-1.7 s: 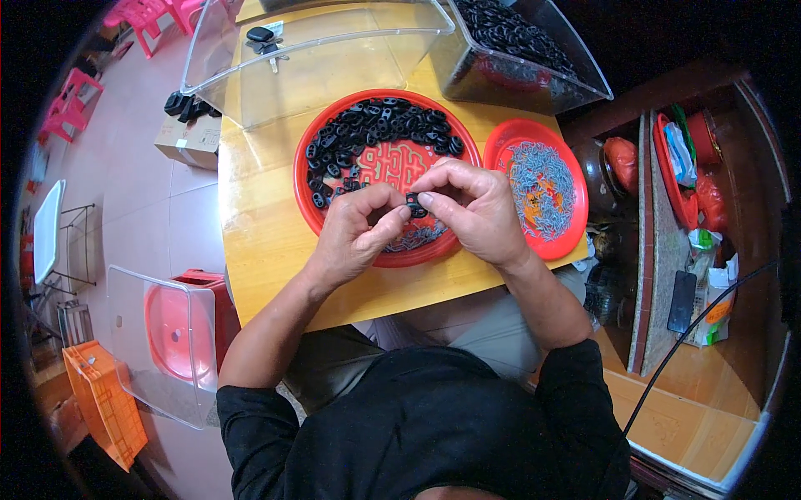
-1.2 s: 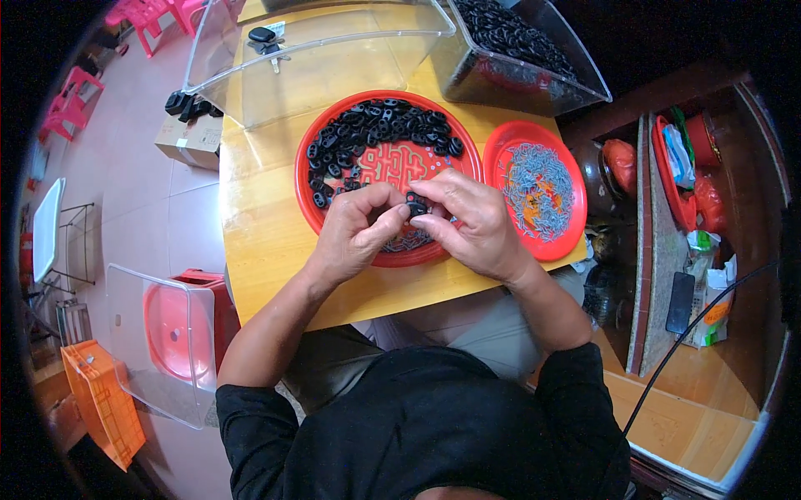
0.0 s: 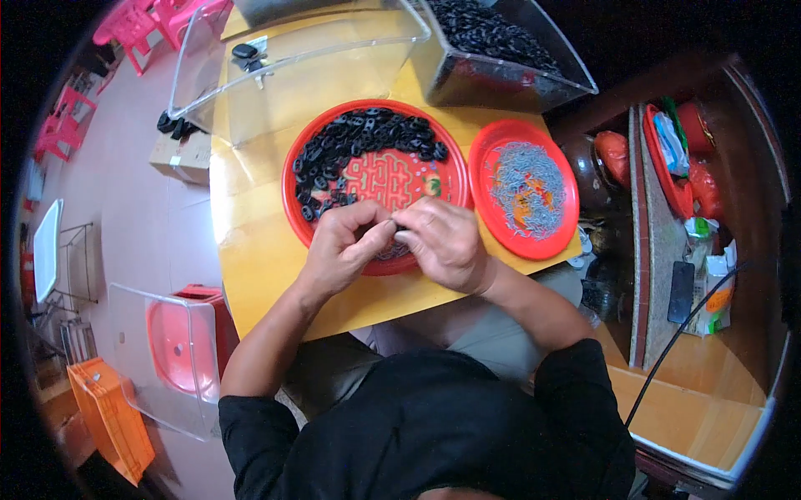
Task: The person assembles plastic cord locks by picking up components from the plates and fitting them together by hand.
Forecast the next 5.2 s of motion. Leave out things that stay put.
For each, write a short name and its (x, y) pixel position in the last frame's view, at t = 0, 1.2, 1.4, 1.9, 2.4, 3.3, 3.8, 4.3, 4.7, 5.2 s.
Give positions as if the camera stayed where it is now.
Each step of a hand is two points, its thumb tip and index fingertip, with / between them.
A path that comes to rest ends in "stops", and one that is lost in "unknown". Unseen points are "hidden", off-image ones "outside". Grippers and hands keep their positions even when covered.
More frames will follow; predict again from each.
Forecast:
left hand: (392, 225)/(388, 237) (314, 163)/(323, 172) (335, 171)/(342, 183) (368, 194)/(366, 201) (324, 174)/(325, 176) (355, 181)/(354, 190) (358, 183)/(354, 190) (362, 189)/(367, 189) (366, 191)/(370, 192) (375, 202)/(376, 195)
right hand: (407, 231)/(402, 211) (417, 206)/(423, 203) (417, 204)/(421, 202) (381, 192)/(383, 183) (364, 199)/(356, 190) (381, 199)/(379, 186) (390, 204)/(392, 194) (386, 189)/(387, 194) (384, 188)/(389, 197) (397, 192)/(401, 201)

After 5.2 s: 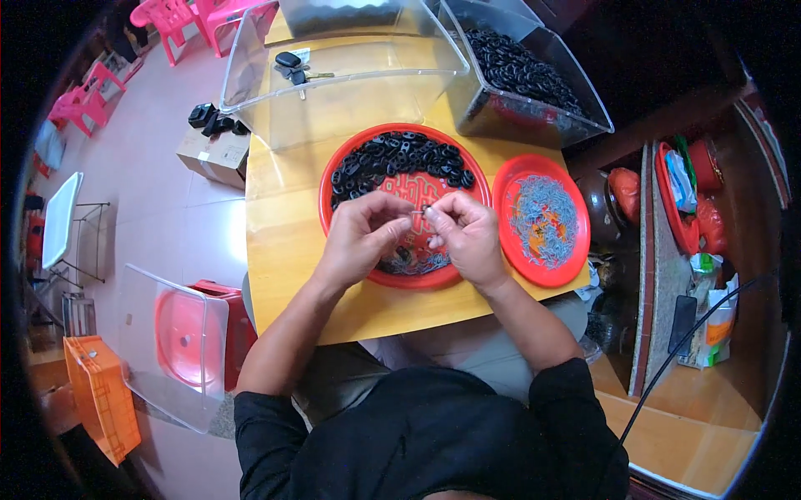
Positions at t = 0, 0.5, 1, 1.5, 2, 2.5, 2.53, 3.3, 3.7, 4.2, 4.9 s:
small black cord lock plunger: (424, 212) (486, 216) (476, 226) (467, 224) (455, 227) (449, 232) (449, 232) (443, 238) (442, 237) hidden hidden
black oval cord lock housing: hidden hidden hidden hidden (425, 221) (431, 228) (431, 228) (432, 235) (432, 235) (434, 255) (432, 266)
left hand: (408, 219)/(409, 212) (350, 177)/(348, 169) (361, 181)/(364, 178) (367, 171)/(368, 163) (416, 224)/(417, 224) (422, 233)/(421, 231) (423, 234)/(422, 231) (427, 240)/(426, 239) (427, 241)/(423, 239) (427, 255)/(423, 256) (428, 270)/(427, 271)
right hand: (429, 212)/(432, 220) (491, 215)/(490, 217) (482, 225)/(482, 227) (471, 224)/(473, 229) (456, 229)/(460, 235) (451, 232)/(456, 241) (451, 232)/(456, 241) (447, 240)/(443, 242) (446, 238)/(444, 241) (441, 265)/(429, 241) (432, 271)/(426, 255)

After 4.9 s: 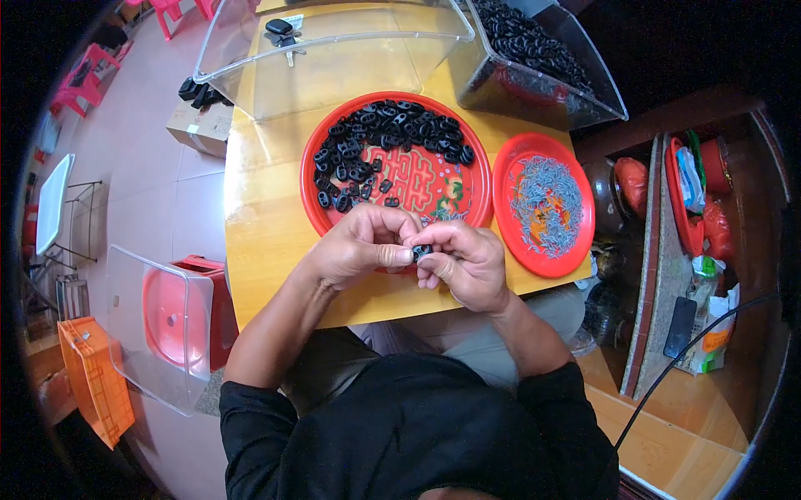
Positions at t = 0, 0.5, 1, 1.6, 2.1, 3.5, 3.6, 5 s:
black oval cord lock housing: (421, 252) (569, 70) hidden hidden hidden hidden hidden hidden
small black cord lock plunger: hidden hidden hidden (409, 165) (458, 209) (449, 209) (449, 208) (435, 215)
left hand: (416, 257)/(415, 258) (343, 163)/(343, 172) (331, 154)/(332, 161) (384, 194)/(379, 190) (417, 214)/(416, 206) (410, 214)/(409, 207) (413, 217)/(413, 209) (422, 214)/(412, 216)
right hand: (421, 257)/(415, 239) (568, 76)/(570, 57) (408, 153)/(399, 144) (417, 163)/(419, 166) (463, 208)/(463, 220) (455, 210)/(456, 221) (455, 210)/(456, 221) (439, 218)/(442, 226)

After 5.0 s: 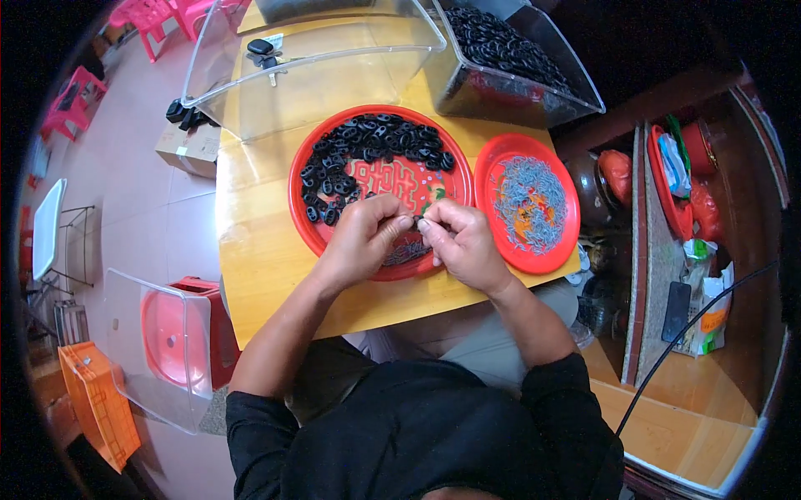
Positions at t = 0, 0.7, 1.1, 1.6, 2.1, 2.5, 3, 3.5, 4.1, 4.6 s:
small black cord lock plunger: (419, 221) (420, 224) (420, 222) (426, 219) (419, 222) (425, 222) (441, 224) (458, 235) (445, 230) (448, 232)
left hand: (406, 221)/(397, 223) (412, 223)/(403, 230) (412, 221)/(408, 232) (414, 218)/(412, 226) (409, 225)/(404, 230) (410, 221)/(409, 229) (376, 205)/(373, 203) (329, 168)/(327, 164) (329, 167)/(329, 162) (375, 193)/(376, 182)
right hand: (423, 224)/(426, 231) (429, 222)/(432, 230) (425, 221)/(425, 235) (431, 222)/(430, 230) (424, 226)/(428, 234) (431, 222)/(429, 232) (449, 220)/(445, 227) (463, 232)/(459, 238) (451, 232)/(448, 236) (453, 230)/(449, 235)

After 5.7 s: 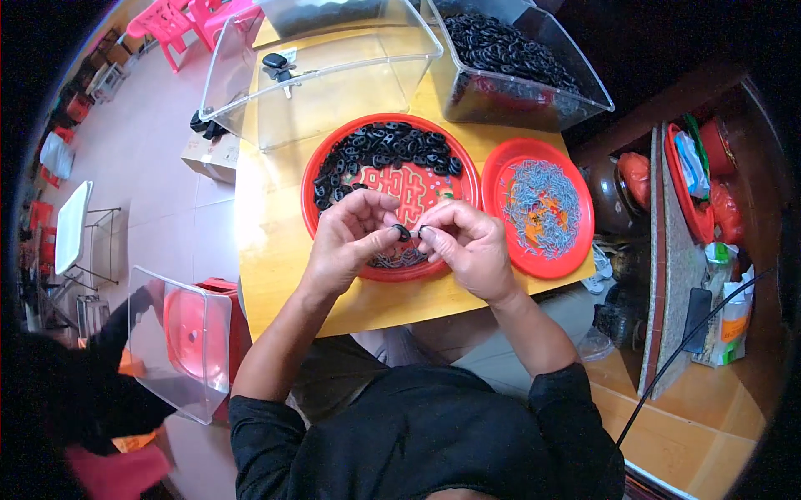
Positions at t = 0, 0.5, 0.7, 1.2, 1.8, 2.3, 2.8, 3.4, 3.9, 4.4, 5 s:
black oval cord lock housing: (400, 232) (405, 239) (405, 240) (405, 232) (402, 235) (398, 236) (532, 47) hidden hidden hidden hidden
small black cord lock plunger: hidden hidden hidden hidden hidden hidden hidden (381, 204) (426, 183) (461, 212) (423, 225)
left hand: (398, 231)/(394, 207) (399, 237)/(398, 221) (399, 238)/(397, 221) (396, 232)/(392, 217) (394, 234)/(380, 224) (391, 235)/(377, 227) (315, 175)/(313, 172) (335, 183)/(332, 180) (393, 223)/(391, 218) (413, 224)/(409, 219) (412, 228)/(408, 228)
right hand: (427, 230)/(425, 230) (424, 226)/(421, 224) (418, 228)/(415, 223) (423, 225)/(424, 200) (403, 247)/(403, 216) (400, 248)/(398, 221) (528, 52)/(533, 37) (391, 206)/(386, 198) (433, 186)/(428, 184) (469, 213)/(465, 205) (426, 227)/(423, 224)

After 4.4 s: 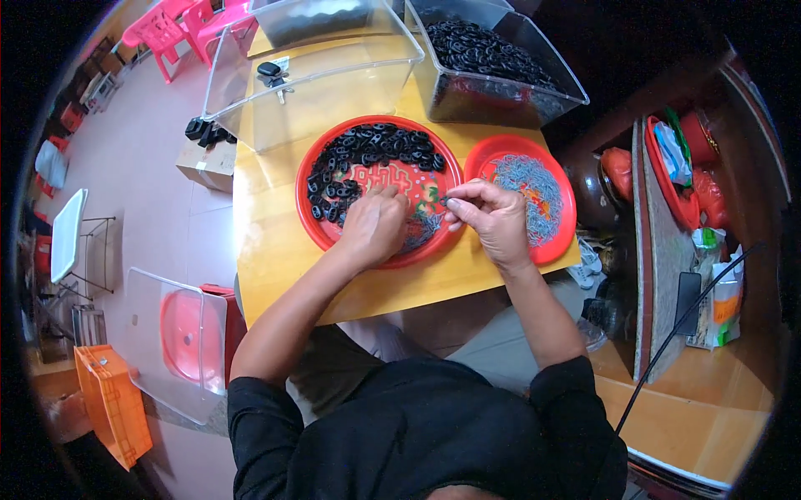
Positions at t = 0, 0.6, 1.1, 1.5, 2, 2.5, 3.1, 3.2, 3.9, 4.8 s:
small black cord lock plunger: (446, 201) (410, 215) (404, 214) (412, 216) (411, 218) (408, 217) (412, 213) (412, 212) (449, 213) hidden
left hand: (402, 217)/(398, 212) (401, 219)/(397, 219) (397, 208)/(395, 209) (399, 214)/(397, 215) (401, 217)/(398, 219) (403, 215)/(401, 216) (402, 207)/(402, 213) (402, 207)/(403, 214) (328, 180)/(325, 173) (353, 186)/(355, 177)
right hand: (453, 201)/(450, 194) (414, 217)/(411, 214) (409, 211)/(407, 205) (417, 218)/(414, 201) (417, 222)/(416, 206) (411, 218)/(418, 212) (417, 214)/(416, 215) (416, 213)/(415, 217) (455, 207)/(452, 210) unknown

